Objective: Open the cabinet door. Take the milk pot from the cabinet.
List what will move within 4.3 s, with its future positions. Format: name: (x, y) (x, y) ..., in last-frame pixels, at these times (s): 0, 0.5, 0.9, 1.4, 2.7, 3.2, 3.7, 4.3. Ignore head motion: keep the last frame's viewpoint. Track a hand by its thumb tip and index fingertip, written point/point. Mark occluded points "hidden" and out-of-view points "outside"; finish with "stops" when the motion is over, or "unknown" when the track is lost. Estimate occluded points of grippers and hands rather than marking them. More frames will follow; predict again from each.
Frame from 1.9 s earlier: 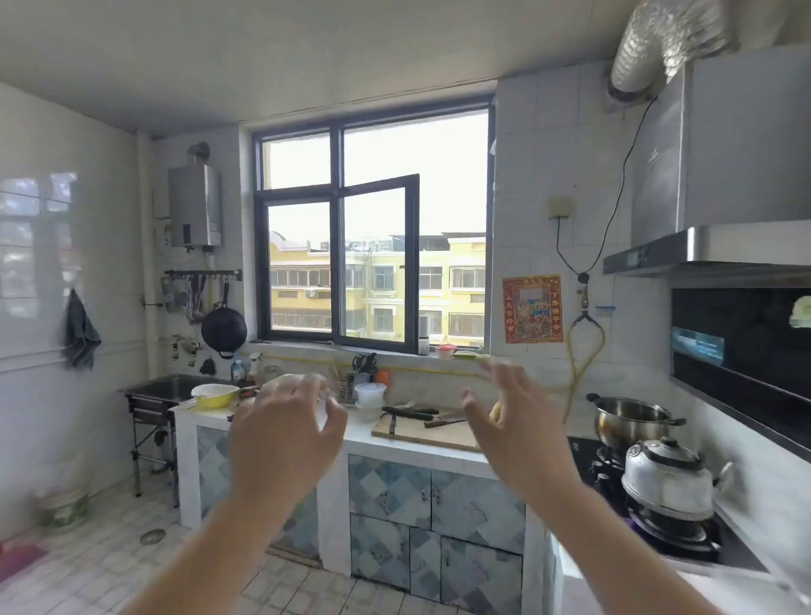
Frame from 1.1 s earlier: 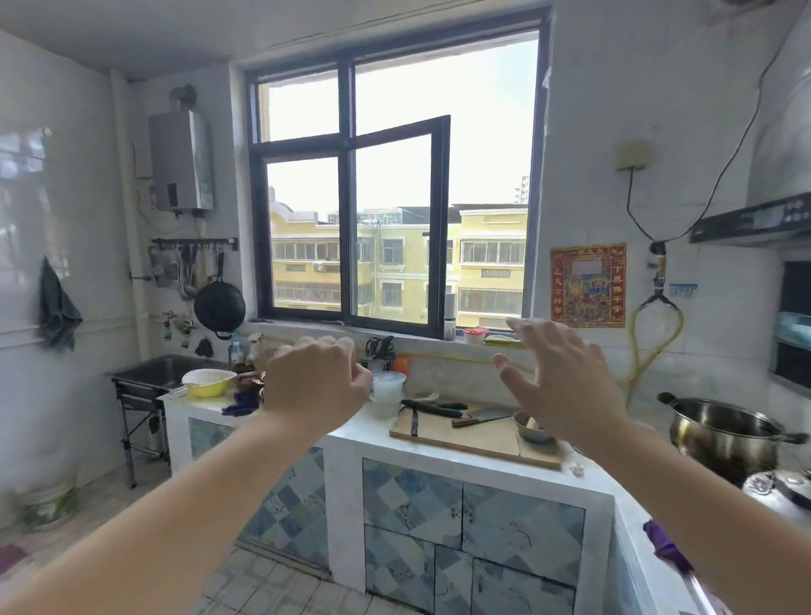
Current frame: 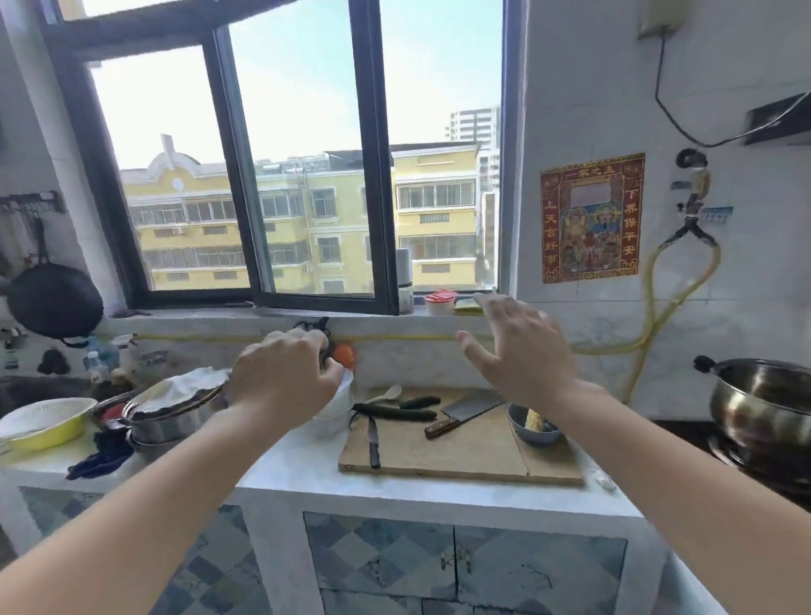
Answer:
blue patterned cabinet door: (381, 555) (381, 555) (381, 555) (381, 555) (350, 600) outside outside outside
blue patterned cabinet door: (539, 571) (539, 571) (539, 571) (539, 571) outside outside outside outside
left hand: (333, 350)/(324, 341) (395, 429)/(392, 431) (421, 519)/(418, 526) (438, 552)/(433, 552) outside outside outside (393, 582)/(387, 586)
right hand: (460, 333)/(475, 294) (497, 446)/(510, 422) (492, 538)/(499, 524) (460, 563)/(470, 557) outside outside outside (452, 577)/(462, 557)

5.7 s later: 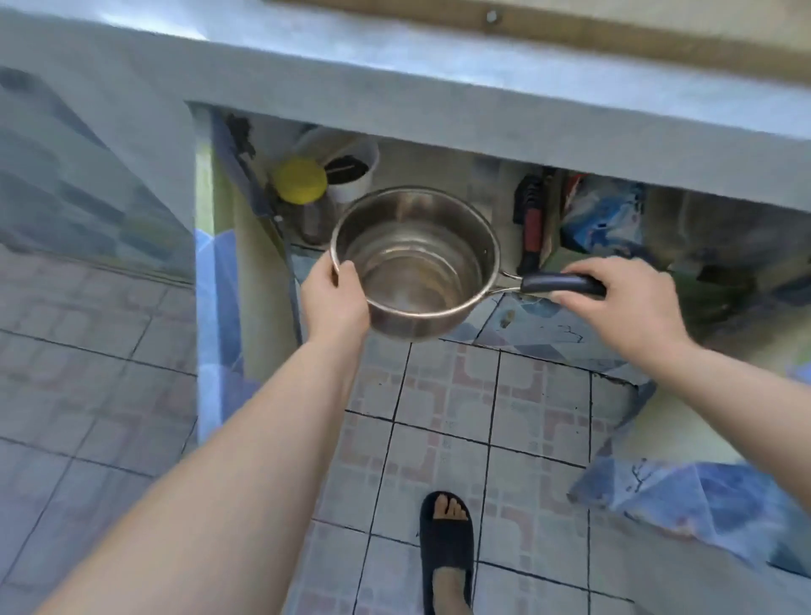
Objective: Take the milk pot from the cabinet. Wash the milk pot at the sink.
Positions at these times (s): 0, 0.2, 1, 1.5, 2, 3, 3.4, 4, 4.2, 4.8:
steel milk pot with black handle: (416, 261) (392, 235) hidden hidden hidden hidden outside outside outside outside
left hand: (343, 259)/(354, 247) (269, 233)/(304, 244) unknown
right hand: (553, 290)/(560, 276) (625, 293)/(634, 267) unknown

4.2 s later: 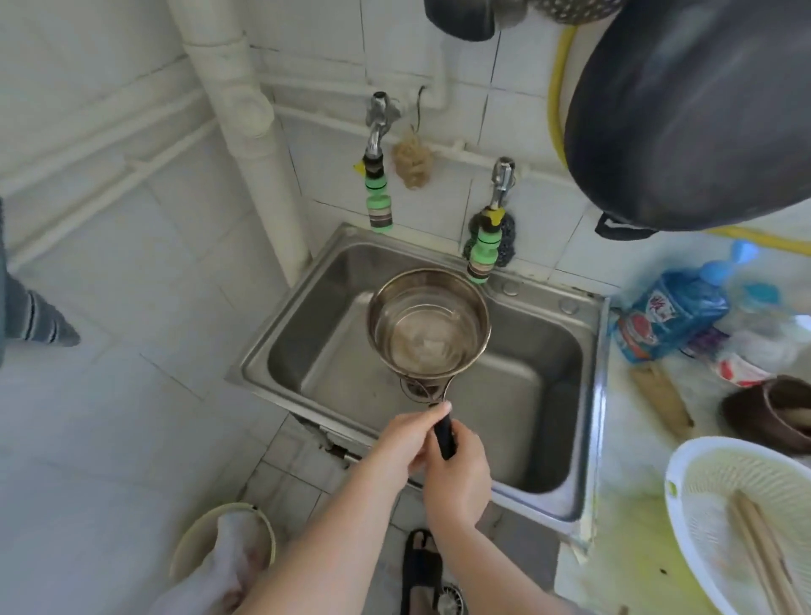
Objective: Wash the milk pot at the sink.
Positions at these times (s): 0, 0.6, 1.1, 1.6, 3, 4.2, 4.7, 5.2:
steel milk pot with black handle: (428, 325) (433, 328) (445, 316) (440, 303) (416, 312) (407, 331) (412, 318) (419, 312)
chrome faucet handle: (503, 171) (503, 171) (508, 176) (513, 174) (519, 176) (519, 176) (519, 176) (512, 176)
left hand: (454, 407)/(452, 429) (421, 399)/(421, 406) (429, 383)/(431, 386) (432, 372)/(433, 376) (400, 377)/(403, 379) (351, 358)/(358, 342) (354, 346)/(359, 339) (371, 344)/(370, 348)
right hand: (437, 426)/(442, 417) (486, 256)/(529, 232) (495, 161)/(497, 159) (516, 157)/(527, 146) (452, 247)/(471, 241) (458, 256)/(464, 252) (459, 253)/(473, 244) (494, 180)/(522, 155)

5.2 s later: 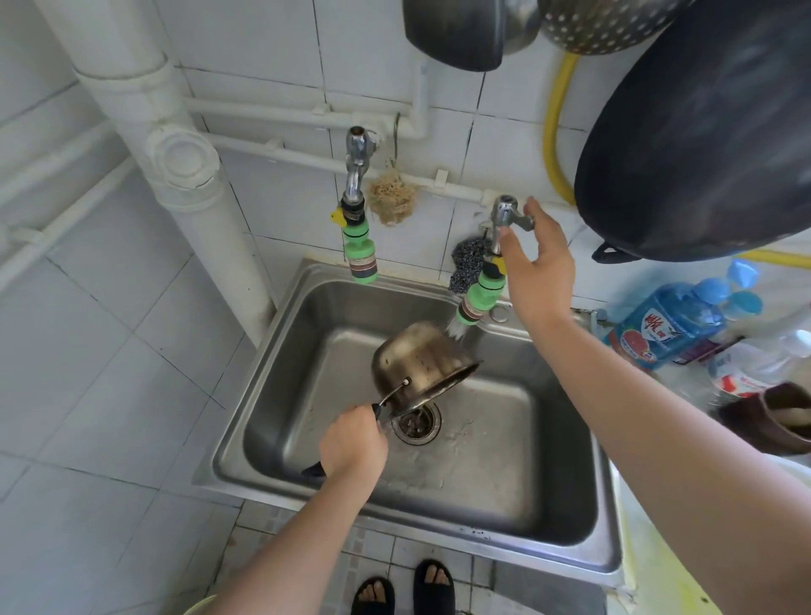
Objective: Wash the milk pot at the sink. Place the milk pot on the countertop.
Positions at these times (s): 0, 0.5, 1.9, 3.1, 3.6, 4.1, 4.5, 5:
steel milk pot with black handle: (422, 368) (418, 379) outside hidden hidden hidden hidden hidden
left hand: (374, 415)/(372, 418) (354, 412)/(356, 407) (761, 587)/(727, 568) unknown
right hand: (508, 228)/(531, 196) (483, 275)/(544, 235) outside unknown

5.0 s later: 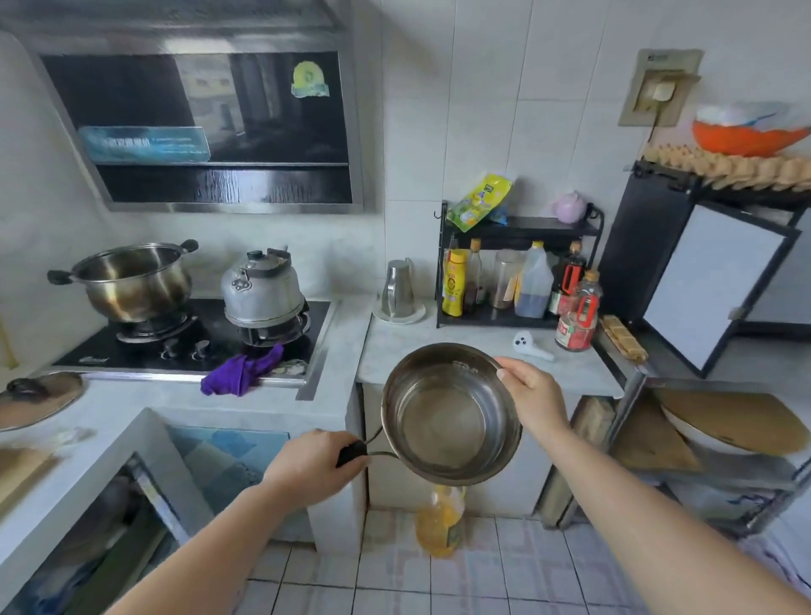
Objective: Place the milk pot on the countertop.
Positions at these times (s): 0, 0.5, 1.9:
steel milk pot with black handle: (450, 413) (437, 311) (411, 320)
left hand: (371, 453)/(359, 459) (390, 338)/(382, 345) (380, 336)/(374, 345)
right hand: (500, 370)/(492, 359) (464, 284)/(458, 280) (429, 303)/(426, 304)

